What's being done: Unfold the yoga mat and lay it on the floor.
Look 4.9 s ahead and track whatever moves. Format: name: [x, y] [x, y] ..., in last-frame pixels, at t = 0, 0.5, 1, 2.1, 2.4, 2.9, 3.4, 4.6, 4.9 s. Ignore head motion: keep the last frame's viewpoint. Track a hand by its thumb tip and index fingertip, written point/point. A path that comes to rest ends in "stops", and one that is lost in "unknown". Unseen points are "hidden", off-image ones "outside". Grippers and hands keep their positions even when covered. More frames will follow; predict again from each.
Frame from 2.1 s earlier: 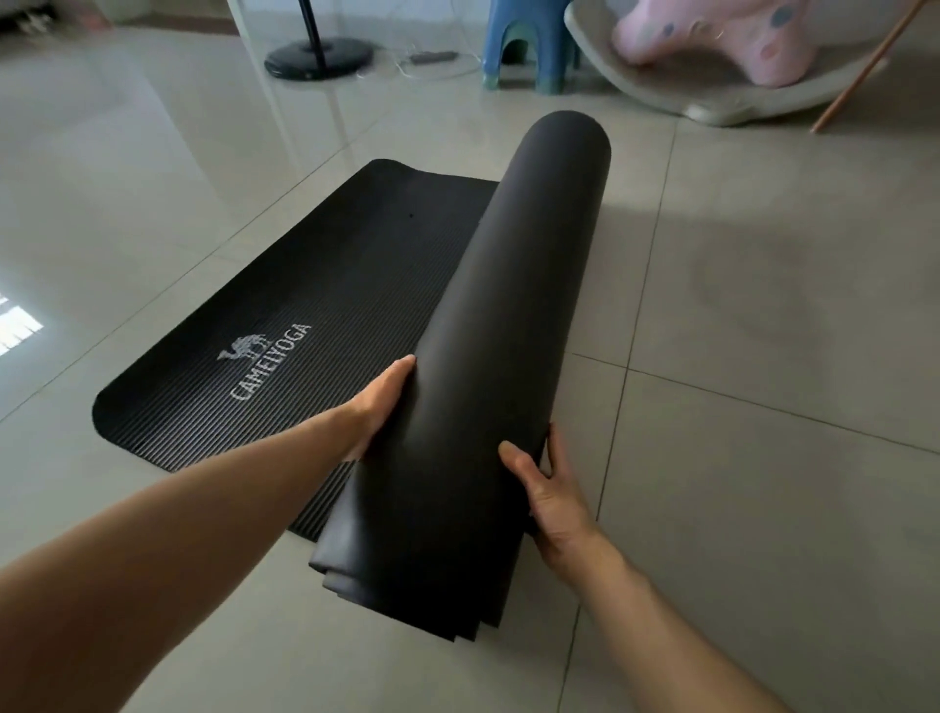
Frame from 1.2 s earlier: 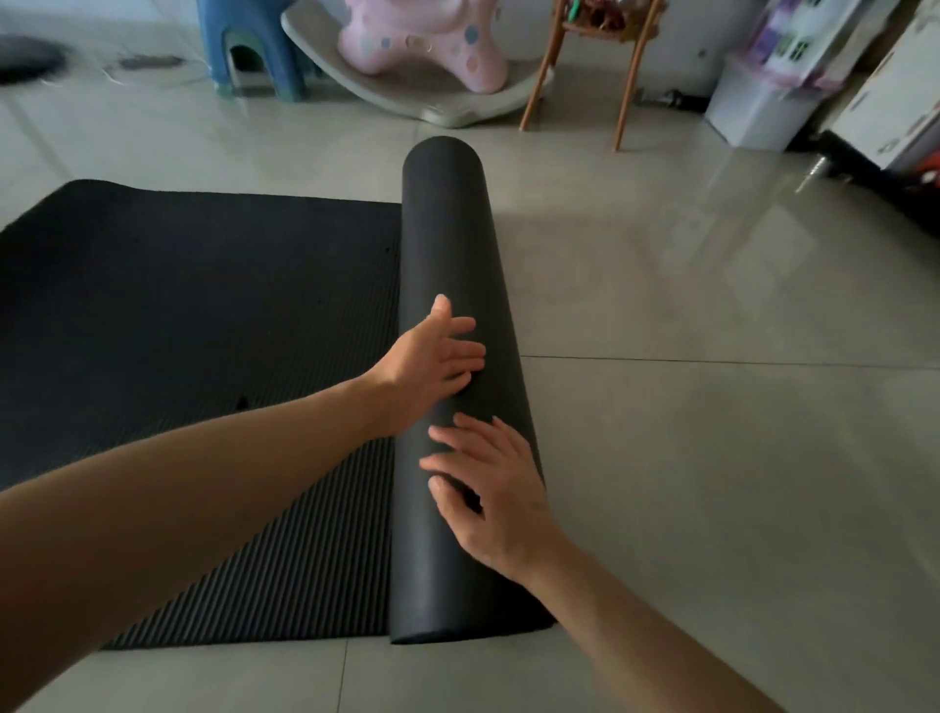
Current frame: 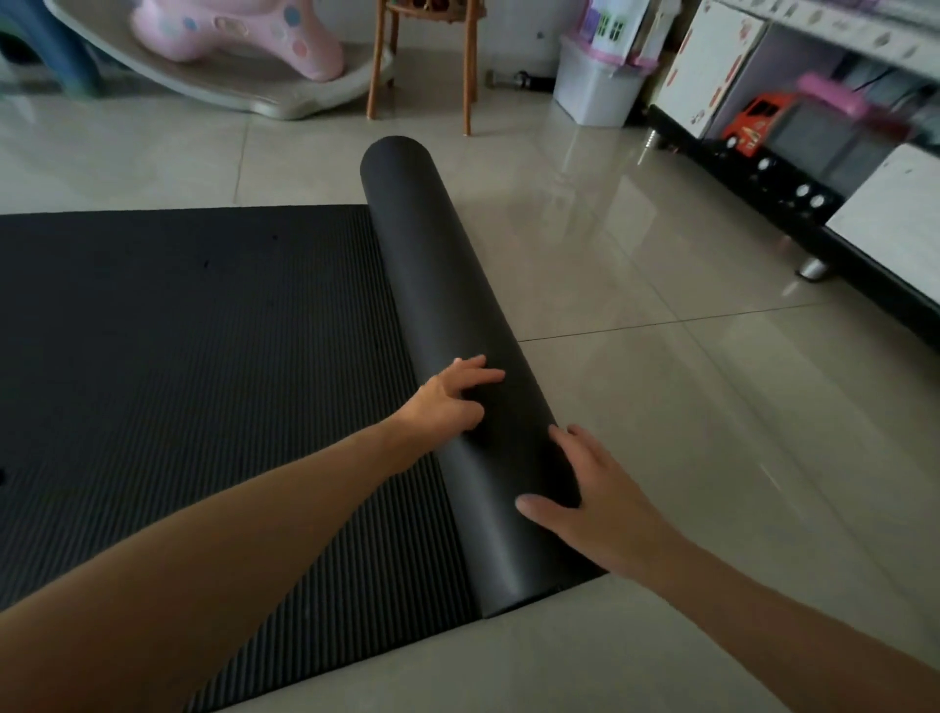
black yoga mat: [294, 382] [330, 401] [252, 418] outside outside outside outside [304, 373] [290, 377]
left hand: [471, 417]/[504, 367] [456, 633]/[454, 522] [384, 602]/[435, 530] outside/[66, 575] outside outside [203, 437]/[183, 423] [483, 524]/[468, 472] [429, 560]/[466, 491]
right hand: [513, 494]/[543, 416] [566, 464]/[606, 414] [515, 495]/[565, 399] [191, 519]/[277, 414] [106, 537]/[217, 427] [83, 551]/[207, 441] [303, 508]/[350, 436] [501, 508]/[567, 448] [565, 491]/[597, 403]

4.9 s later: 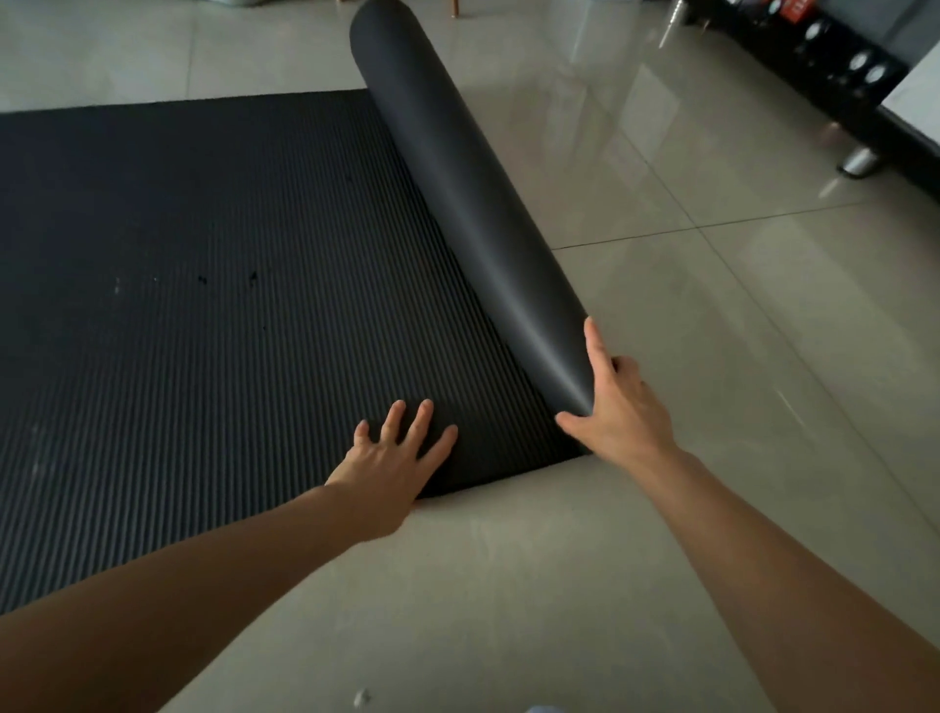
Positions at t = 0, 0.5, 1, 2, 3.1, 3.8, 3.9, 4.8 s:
black yoga mat: [235, 294] [81, 324] outside [153, 304] [327, 278] [336, 220] [331, 217] [327, 180]
left hand: [410, 486]/[447, 417] [295, 521]/[366, 457] [150, 575]/[233, 485] [471, 376]/[489, 328] [473, 345]/[480, 323] [470, 297]/[461, 262] [469, 297]/[461, 260] [441, 177]/[422, 152]
right hand: [555, 414]/[592, 315] [516, 439]/[533, 344] [416, 460]/[431, 364] [523, 423]/[519, 406] [521, 381]/[541, 346] [496, 297]/[509, 264] [489, 275]/[504, 245] [451, 184]/[470, 157]

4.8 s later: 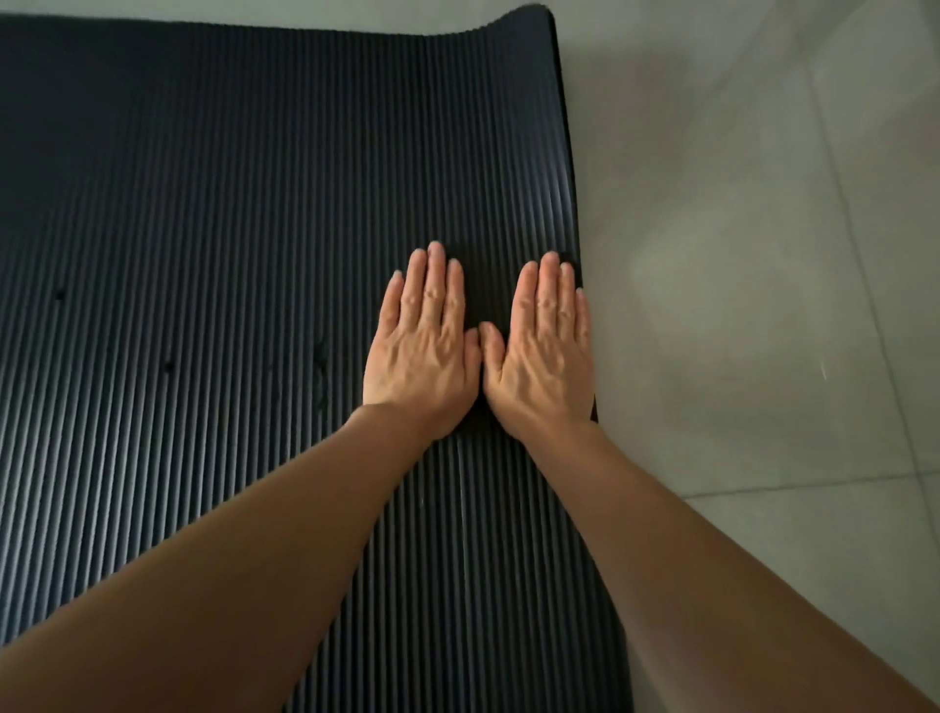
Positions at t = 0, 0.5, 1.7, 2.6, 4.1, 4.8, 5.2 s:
black yoga mat: [235, 323] [264, 182] [287, 198] [146, 488] [9, 316] stops
left hand: [470, 322]/[443, 252] [468, 120]/[445, 59] [476, 140]/[459, 83] [425, 660]/[413, 566] outside unknown
right hand: [490, 322]/[539, 259] [486, 137]/[521, 82] [481, 265]/[531, 215] [532, 599]/[567, 519] outside unknown

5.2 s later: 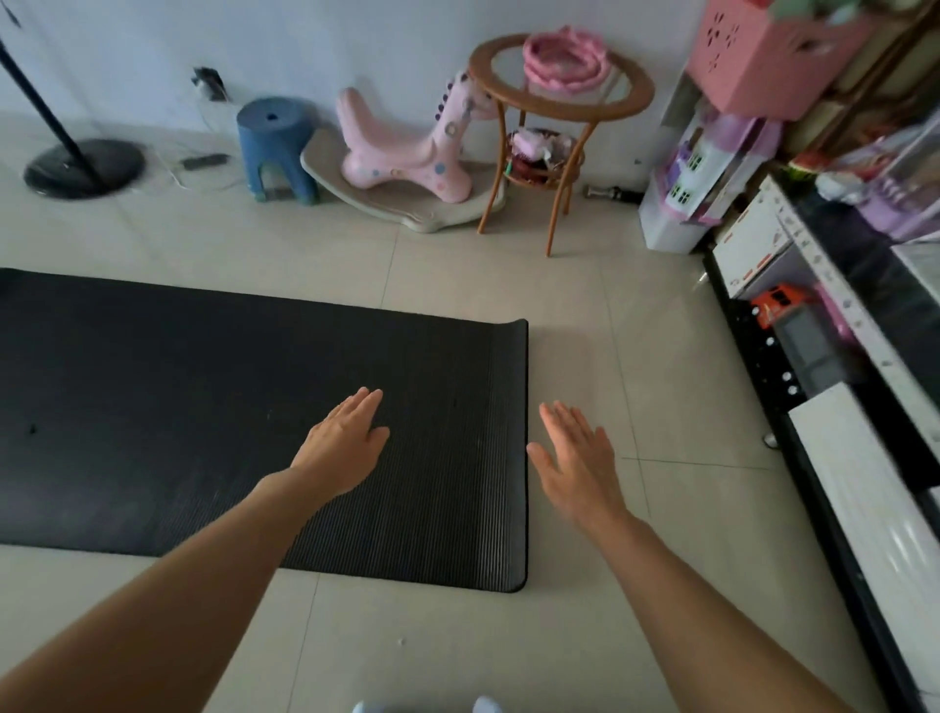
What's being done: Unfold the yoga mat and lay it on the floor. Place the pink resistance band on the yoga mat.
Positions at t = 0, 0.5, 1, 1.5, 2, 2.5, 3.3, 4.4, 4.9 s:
left hand: [385, 422]/[377, 381] [281, 353]/[275, 299] [250, 324]/[259, 277] [547, 236]/[532, 207] [778, 134]/[747, 119] [773, 37]/[757, 36] outside outside outside
right hand: [532, 438]/[544, 397] [583, 362]/[601, 298] [594, 348]/[617, 269] [836, 254]/[841, 195] outside [918, 48]/[918, 24] outside outside outside

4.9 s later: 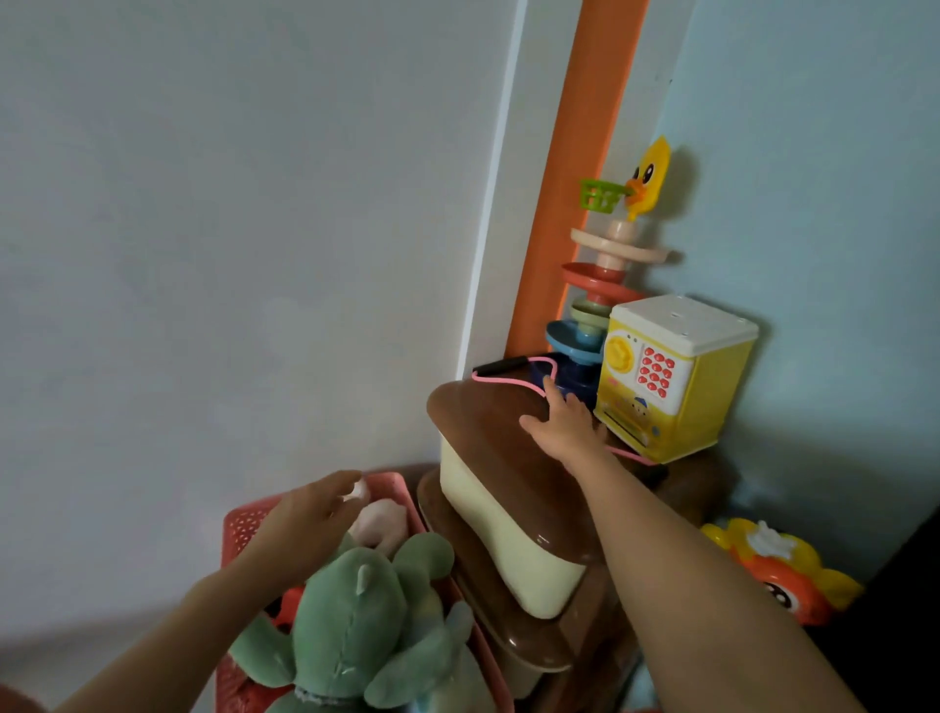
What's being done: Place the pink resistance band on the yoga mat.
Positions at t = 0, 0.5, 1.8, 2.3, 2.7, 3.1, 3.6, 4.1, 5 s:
pink resistance band with black handles: [546, 388] [512, 375] hidden hidden hidden hidden hidden hidden hidden
left hand: [361, 490]/[365, 463] [318, 503]/[328, 469] unknown
right hand: [523, 413]/[549, 375] [494, 360]/[494, 364] unknown

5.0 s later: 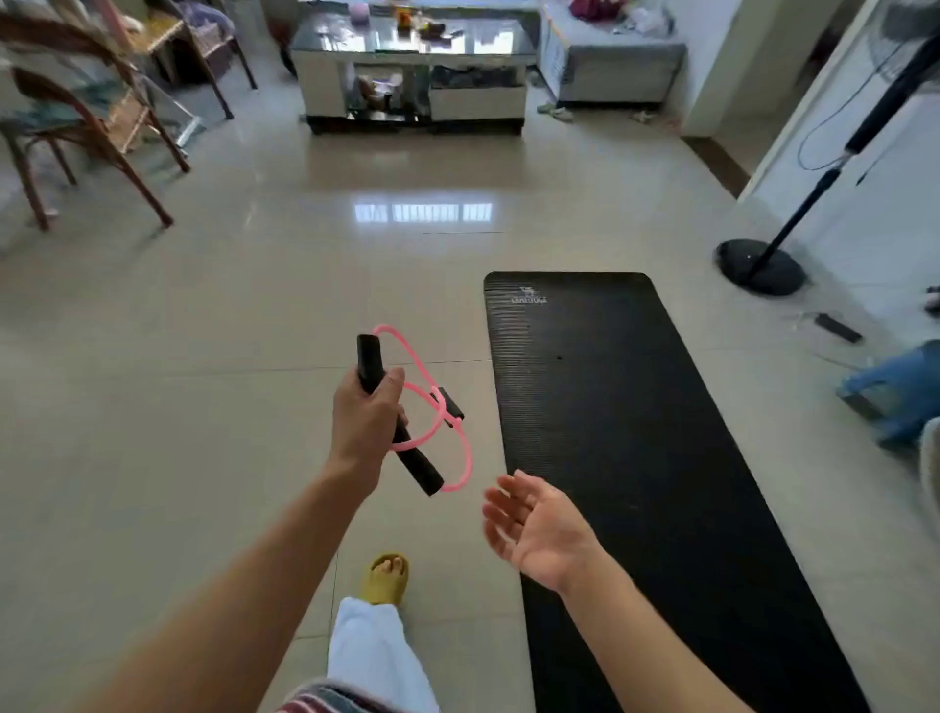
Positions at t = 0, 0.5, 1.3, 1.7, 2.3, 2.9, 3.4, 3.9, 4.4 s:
pink resistance band with black handles: [423, 412] [468, 258] [632, 285] [670, 303] [647, 410] [613, 476] [623, 484] [625, 469] [625, 469]
left hand: [395, 368]/[393, 381] [451, 232]/[448, 238] [598, 222]/[600, 220] [623, 255]/[632, 250] [625, 357]/[631, 354] [595, 428]/[603, 423] [596, 432]/[606, 426] [609, 422]/[618, 416] [640, 362]/[649, 358]
right hand: [506, 474]/[490, 483] [449, 290]/[448, 293] [689, 320]/[692, 330] [717, 363]/[718, 373] [666, 473]/[676, 476] [608, 526]/[619, 533] [616, 530]/[630, 543] [625, 516]/[642, 538] [660, 468]/[689, 490]

